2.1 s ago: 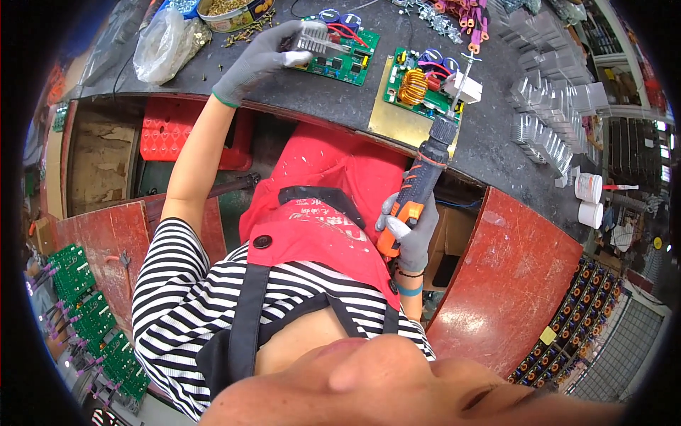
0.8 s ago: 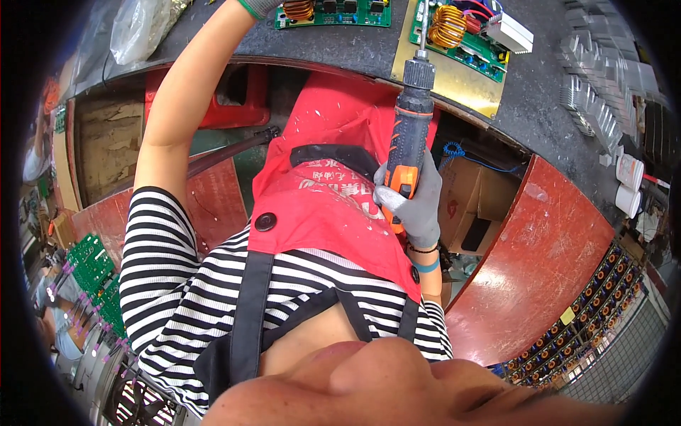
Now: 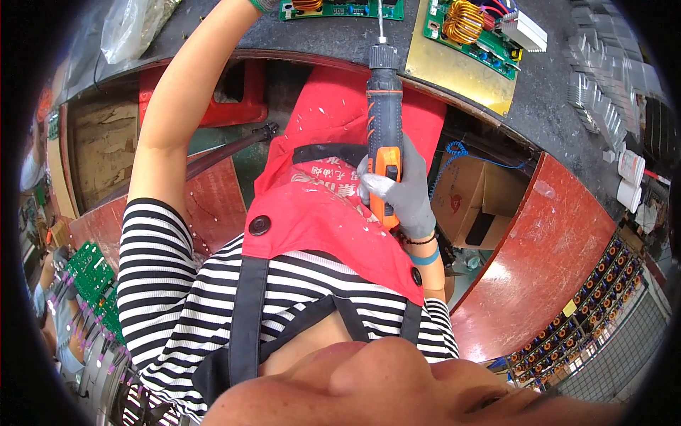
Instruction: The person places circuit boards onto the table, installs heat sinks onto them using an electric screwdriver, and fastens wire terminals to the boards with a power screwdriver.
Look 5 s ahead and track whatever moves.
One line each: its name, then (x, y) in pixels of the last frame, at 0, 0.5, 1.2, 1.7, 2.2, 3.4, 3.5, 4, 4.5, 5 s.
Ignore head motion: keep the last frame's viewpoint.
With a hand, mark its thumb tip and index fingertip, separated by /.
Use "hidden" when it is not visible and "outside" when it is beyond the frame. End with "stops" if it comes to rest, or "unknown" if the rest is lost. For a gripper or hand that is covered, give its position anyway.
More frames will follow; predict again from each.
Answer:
black and orange electric screwdriver: (384, 130) (380, 122) (381, 123) (373, 120) (375, 120) (383, 117) (382, 118) (392, 119) (391, 113) (408, 127)
right hand: (361, 179)/(371, 143) (359, 166)/(368, 130) (362, 172)/(366, 127) (354, 173)/(353, 125) (353, 174)/(356, 126) (365, 173)/(367, 128) (365, 171)/(369, 125) (409, 170)/(360, 125) (417, 167)/(365, 124) (416, 168)/(387, 127)

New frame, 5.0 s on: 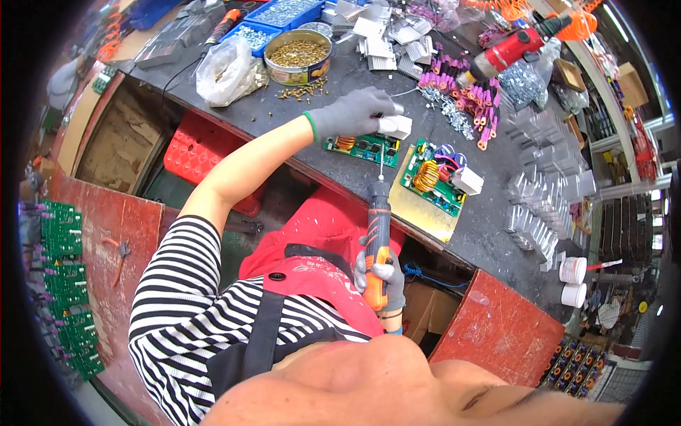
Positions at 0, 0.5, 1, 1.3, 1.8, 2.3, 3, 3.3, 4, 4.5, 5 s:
black and orange electric screwdriver: (378, 243) (406, 262) (417, 266) (412, 260) (391, 230) (361, 193) (368, 189) (380, 224) (375, 248) (373, 246) (373, 241)
left hand: (386, 127)/(400, 111) (395, 80)/(387, 76) (426, 107)/(428, 102) (437, 81)/(447, 74) (351, 83)/(360, 90) (321, 99)/(332, 105) (338, 103)/(346, 106) (345, 110)/(352, 115) (338, 116)/(357, 115) (344, 116)/(358, 119) (360, 117)/(368, 121)
right hand: (378, 270)/(363, 241) (388, 299)/(390, 259) (392, 302)/(401, 264) (392, 295)/(399, 255) (379, 282)/(376, 242) (318, 241)/(316, 199) (316, 224)/(322, 180) (362, 265)/(384, 229) (355, 290)/(368, 251) (349, 279)/(379, 242) (348, 269)/(377, 235)

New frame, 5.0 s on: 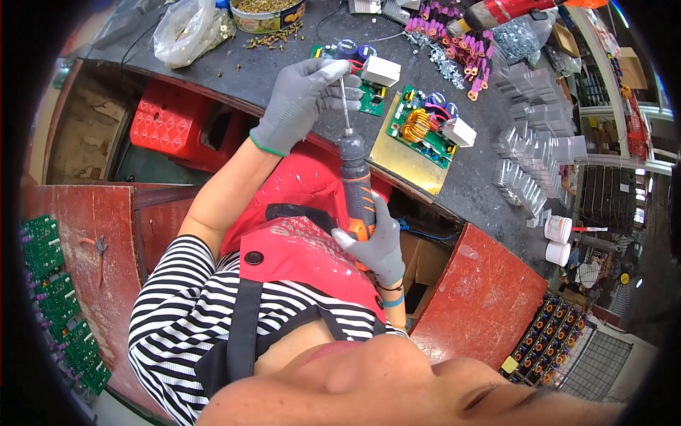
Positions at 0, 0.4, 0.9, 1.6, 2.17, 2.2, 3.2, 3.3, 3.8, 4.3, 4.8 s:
black and orange electric screwdriver: (359, 199) (377, 192) (390, 197) (391, 212) (390, 222) (389, 222) (378, 224) (374, 224) (354, 220) (343, 215) (341, 216)
finned aluminium heat sink: hidden hidden outside outside (323, 26) (322, 27) (355, 83) (355, 84) (364, 98) (363, 94) (363, 90)
small metal clamp with screw: (342, 75) (393, 58) (418, 78) (421, 84) (419, 90) (417, 90) (409, 103) (402, 101) (375, 108) (356, 103) (353, 102)
left hand: (343, 65)/(352, 69) outside outside outside (322, 30)/(313, 25) (322, 30)/(314, 20) (347, 89)/(363, 67) (345, 88)/(360, 68) (358, 100)/(379, 82) (360, 97)/(375, 79) (355, 101)/(371, 85)
right hand: (335, 231)/(363, 192) (349, 221)/(368, 189) (367, 223)/(383, 199) (366, 239)/(381, 214) (366, 251)/(379, 224) (365, 251)/(378, 224) (351, 258)/(367, 229) (346, 258)/(365, 227) (330, 252)/(346, 225) (322, 251)/(334, 225) (320, 249)/(332, 226)

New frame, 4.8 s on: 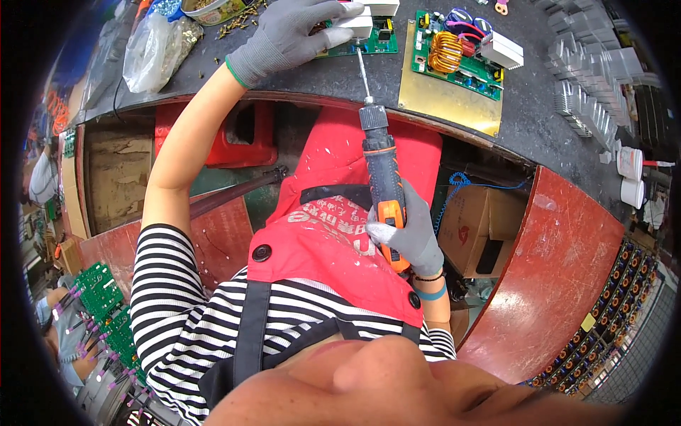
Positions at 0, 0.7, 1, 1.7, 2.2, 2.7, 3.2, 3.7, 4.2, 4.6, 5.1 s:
black and orange electric screwdriver: (384, 181) (384, 177) (386, 178) (382, 177) (386, 175) (406, 116) (386, 64) (386, 70) (392, 61) (390, 53) (395, 66)
right hand: (365, 227)/(378, 194) (363, 223)/(376, 190) (363, 223)/(377, 190) (362, 224)/(376, 192) (364, 222)/(379, 187) (356, 140)/(394, 115) (343, 70)/(393, 37) (350, 70)/(391, 46) (363, 43)/(396, 42) (364, 40)/(401, 39) (364, 66)/(396, 54)

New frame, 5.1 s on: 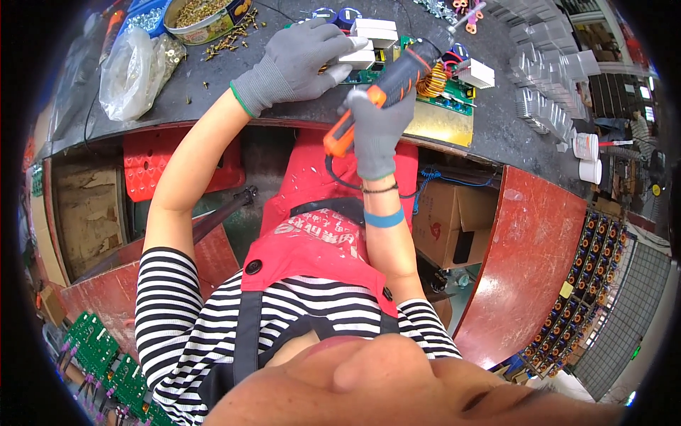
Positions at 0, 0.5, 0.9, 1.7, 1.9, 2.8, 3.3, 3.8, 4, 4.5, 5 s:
black and orange electric screwdriver: (383, 92) (432, 157) (412, 167) (385, 234) (385, 234) (397, 211) (373, 198) (371, 194) (368, 193) (364, 189) (357, 192)
small metal clamp with screw: hidden hidden hidden (314, 131) (311, 131) (366, 84) (348, 74) hidden hidden hidden hidden
left hand: (343, 66)/(360, 43) (372, 166)/(377, 162) (376, 177)/(379, 180) (301, 124)/(317, 115) (300, 126)/(316, 119) (341, 53)/(323, 21) (352, 63)/(341, 33) (350, 61)/(342, 32) (351, 61)/(340, 32) (359, 63)/(346, 35) (346, 75)/(358, 39)
right hand: (355, 92)/(383, 79) (387, 173)/(411, 147) (379, 189)/(412, 166) (393, 252)/(376, 232) (395, 251)/(376, 232) (392, 234)/(387, 208) (361, 236)/(366, 197) (357, 231)/(365, 191) (355, 229)/(363, 189) (351, 224)/(362, 187) (342, 227)/(354, 192)

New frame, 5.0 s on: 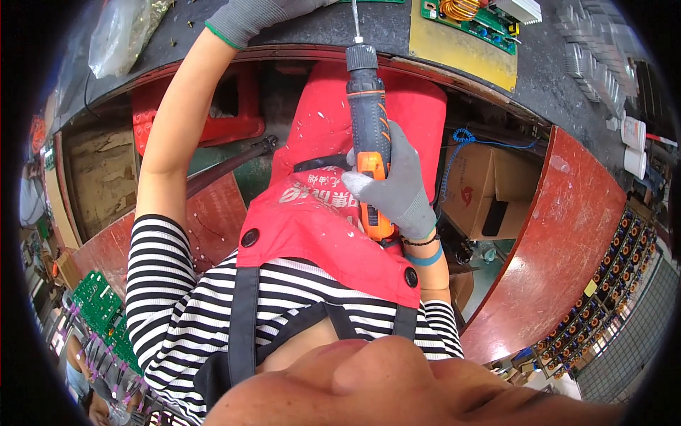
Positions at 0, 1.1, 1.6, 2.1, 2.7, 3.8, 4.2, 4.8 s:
black and orange electric screwdriver: (369, 134) (382, 130) (405, 169) (415, 164) (424, 134) (419, 130) (430, 137) (486, 158)
right hand: (348, 176)/(367, 134) (407, 166)/(350, 123) (419, 226)/(383, 165) (428, 217)/(392, 157) (429, 199)/(410, 143) (424, 187)/(401, 136) (438, 197)/(411, 137) (508, 196)/(460, 141)

